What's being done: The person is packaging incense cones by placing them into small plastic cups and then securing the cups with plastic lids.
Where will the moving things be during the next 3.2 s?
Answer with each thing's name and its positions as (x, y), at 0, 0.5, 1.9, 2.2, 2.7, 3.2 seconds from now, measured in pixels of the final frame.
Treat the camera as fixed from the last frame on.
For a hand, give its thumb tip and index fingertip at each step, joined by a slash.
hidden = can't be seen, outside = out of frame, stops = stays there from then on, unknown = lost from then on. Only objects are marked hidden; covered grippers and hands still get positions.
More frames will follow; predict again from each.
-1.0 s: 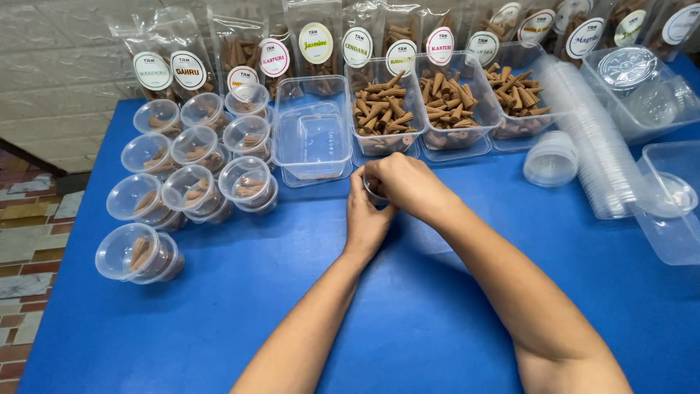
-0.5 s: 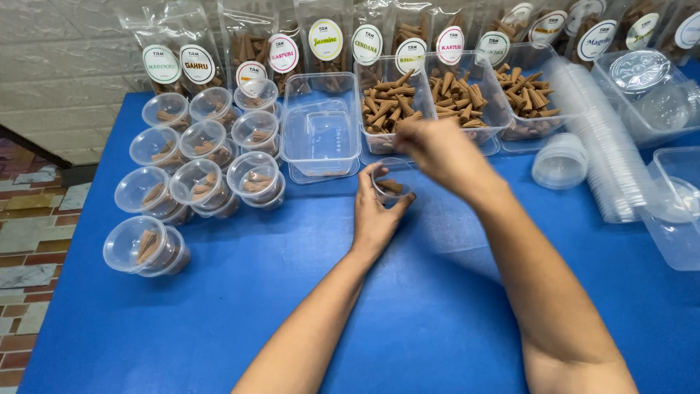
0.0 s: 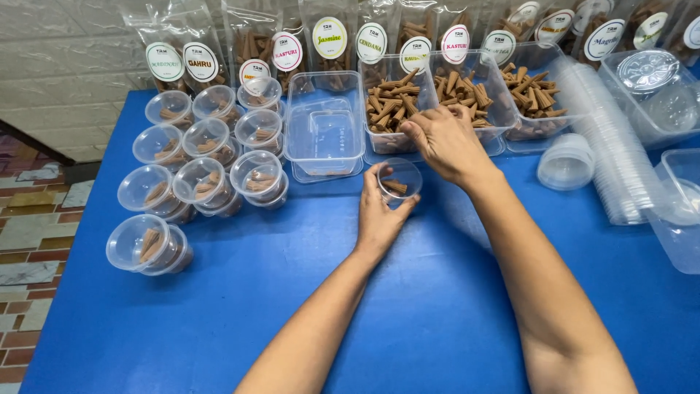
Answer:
right hand: (404, 124)/(411, 134) (397, 129)/(405, 134) (390, 192)/(385, 179) (391, 192)/(389, 182) (414, 123)/(412, 122) (393, 111)/(395, 103)

